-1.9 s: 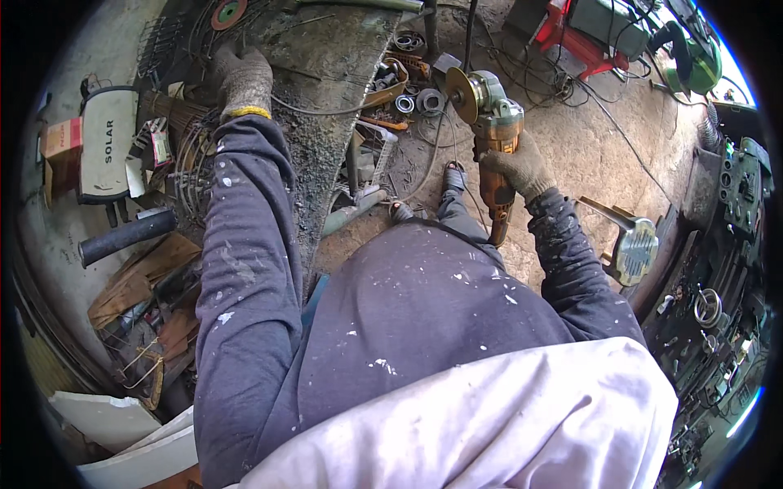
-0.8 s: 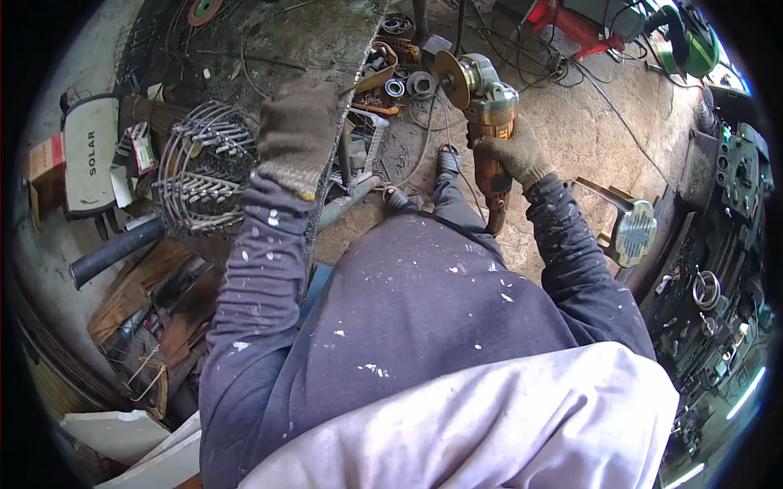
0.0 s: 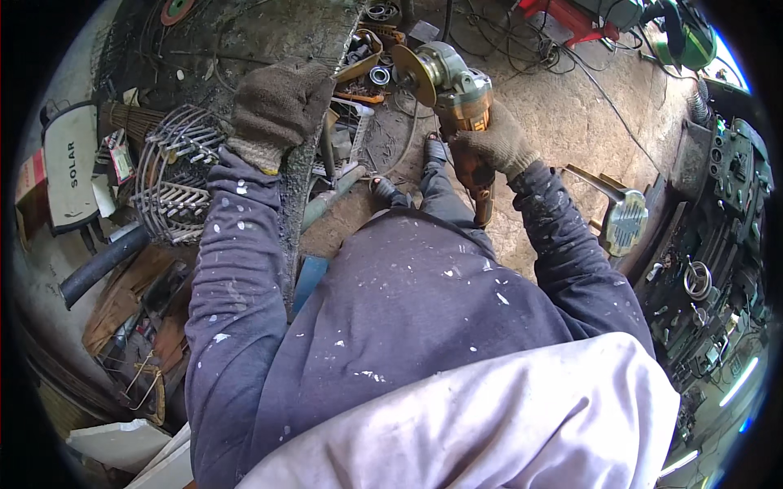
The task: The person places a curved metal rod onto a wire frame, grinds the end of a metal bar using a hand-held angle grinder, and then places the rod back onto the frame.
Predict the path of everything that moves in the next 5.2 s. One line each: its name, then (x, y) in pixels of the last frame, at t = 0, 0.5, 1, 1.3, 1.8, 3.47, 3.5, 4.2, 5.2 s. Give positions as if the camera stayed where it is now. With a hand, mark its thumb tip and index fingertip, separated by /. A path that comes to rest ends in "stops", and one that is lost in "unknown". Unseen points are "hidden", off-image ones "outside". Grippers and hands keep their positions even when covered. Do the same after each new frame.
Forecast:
orange angle grinder: (466, 119) (443, 114) (437, 111) (439, 111) (439, 112) (435, 113) (435, 112) (434, 112) (440, 115)
right hand: (448, 140)/(456, 104) (429, 140)/(433, 101) (422, 139)/(424, 100) (423, 141)/(426, 101) (422, 140)/(428, 99) (420, 138)/(424, 104) (419, 137)/(423, 103) (416, 140)/(423, 102) (424, 139)/(429, 108)

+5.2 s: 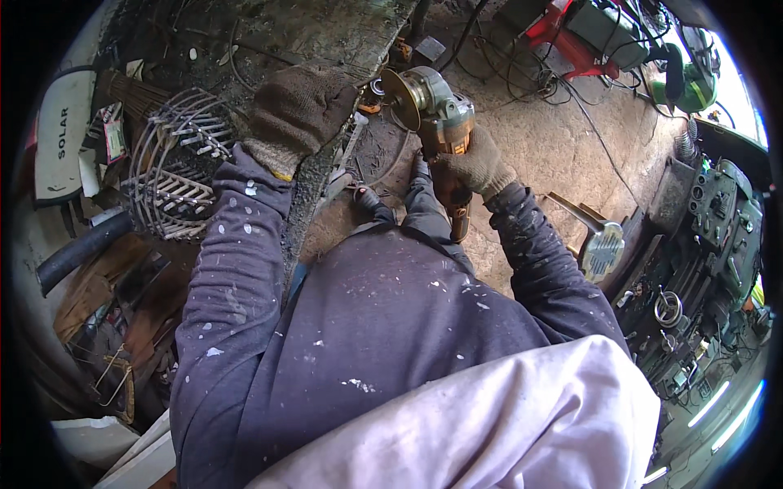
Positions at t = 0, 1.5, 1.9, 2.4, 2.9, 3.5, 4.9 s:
orange angle grinder: (448, 138) (443, 37) (412, 17) outside (310, 2) outside (280, 4)
curved metal rod: (253, 90) (278, 106) (278, 106) (278, 106) hidden hidden (264, 215)
left hand: (350, 91)/(342, 85) (467, 168)/(478, 126) (457, 135)/(461, 104) (466, 80)/(425, 62) (306, 119)/(307, 90) (286, 114)/(277, 92) (204, 289)/(189, 274)
right hand: (430, 161)/(437, 129) outside outside (300, 32)/outside (295, 28)/outside (286, 22)/outside (281, 167)/(242, 166)

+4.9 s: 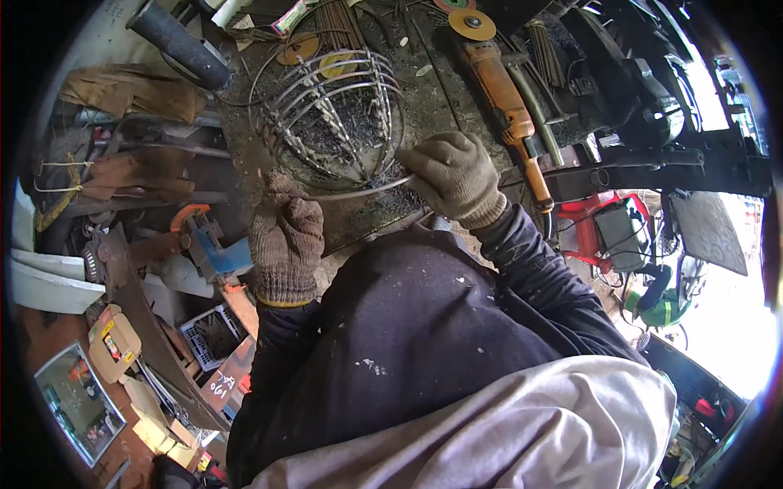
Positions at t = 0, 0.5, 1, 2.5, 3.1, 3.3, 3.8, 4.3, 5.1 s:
curved metal rod: (355, 193) (351, 183) (366, 171) (336, 112) (324, 102) stops
left hand: (265, 196)/(268, 174) (321, 209)/(303, 200) (318, 198)/(311, 184) (276, 183)/(274, 168) (276, 178)/(262, 169) (276, 176)/(263, 168) (271, 180)/(267, 168) (280, 174)/(269, 166) (278, 173)/(266, 166)
right hand: (413, 178)/(401, 154) (423, 169)/(414, 150) (424, 154)/(416, 140) (414, 108)/(412, 94) (456, 69)/(438, 57) (422, 101)/(418, 87) (413, 104)/(414, 92) (411, 104)/(412, 93) (401, 104)/(400, 87)

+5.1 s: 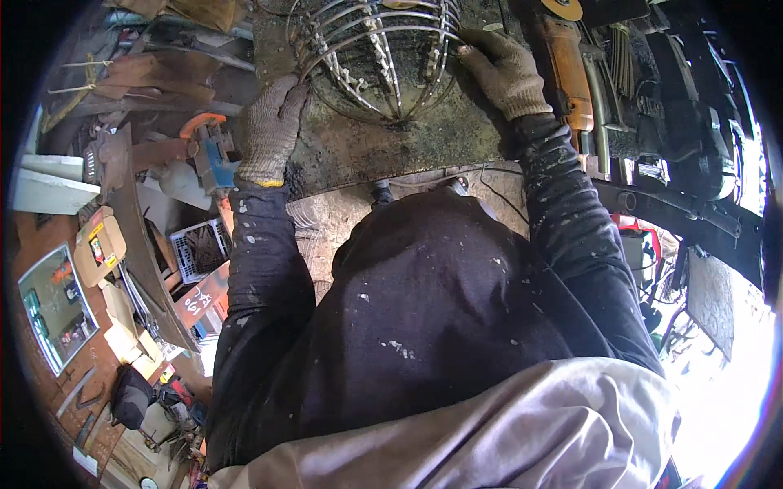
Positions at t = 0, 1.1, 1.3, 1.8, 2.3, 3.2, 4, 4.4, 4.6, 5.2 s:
curved metal rod: (377, 31) (398, 33) (398, 35) (376, 40) (378, 36) (393, 31) (416, 32) stops
left hand: (302, 90)/(291, 81) (351, 50)/(342, 31) (351, 50)/(342, 34) (291, 96)/(288, 83) (306, 92)/(298, 84) (353, 51)/(348, 32) (341, 50)/(339, 35) (349, 51)/(344, 35) stops
right hand: (459, 51)/(462, 34) (460, 52)/(460, 41) (461, 53)/(459, 43) (467, 51)/(466, 39) (467, 50)/(465, 37) (463, 47)/(462, 38) (570, 74)/(547, 54) (506, 103)/(484, 94) (495, 106)/(480, 95) (493, 105)/(481, 94)

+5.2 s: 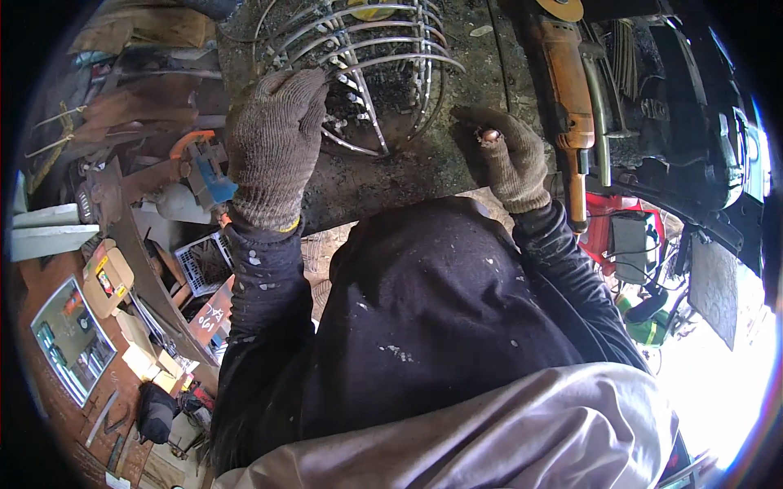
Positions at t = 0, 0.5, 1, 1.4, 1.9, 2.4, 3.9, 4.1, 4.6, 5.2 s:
curved metal rod: (391, 57) (391, 52) (384, 50) (382, 51) (384, 53) (387, 55) (359, 54) (361, 53) (362, 52) (377, 53)
left hand: (321, 91)/(315, 72) (316, 86)/(311, 70) (311, 85)/(307, 67) (310, 83)/(307, 63) (315, 84)/(311, 64) (318, 84)/(314, 68) (289, 126)/(273, 120) (286, 122)/(271, 117) (287, 122)/(274, 116) (324, 88)/(309, 70)
right hand: (484, 131)/(471, 111) (467, 116)/(473, 93) (460, 99)/(459, 69) (448, 98)/(454, 69) (456, 92)/(479, 59) (470, 106)/(480, 75) (456, 61)/(458, 44) stops

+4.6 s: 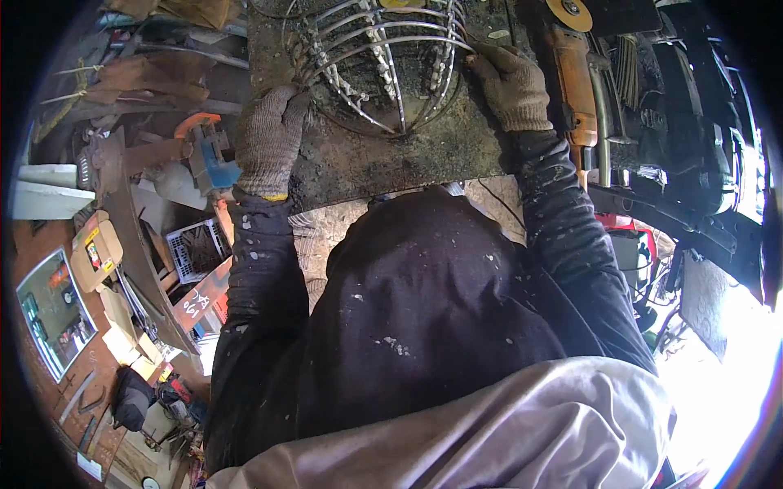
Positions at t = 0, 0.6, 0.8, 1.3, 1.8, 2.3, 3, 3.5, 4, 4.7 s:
curved metal rod: (389, 40) (404, 41) (406, 42) (406, 42) (407, 45) (409, 48) (415, 51) (416, 51) (418, 40) (419, 37)
left hand: (307, 97)/(294, 91) (353, 63)/(342, 44) (354, 60)/(347, 43) (352, 61)/(349, 45) (352, 65)/(349, 47) (352, 71)/(347, 53) (347, 81)/(349, 56) (348, 73)/(346, 57) (349, 64)/(345, 48) (345, 62)/(345, 47)
right hand: (471, 59)/(476, 48) (471, 60)/(476, 48) (472, 61)/(476, 49) (470, 59)/(475, 48) (469, 61)/(474, 50) (482, 78)/(496, 54) (488, 134)/(493, 112) (484, 132)/(487, 113) (513, 137)/(508, 123) (599, 190)/(601, 174)

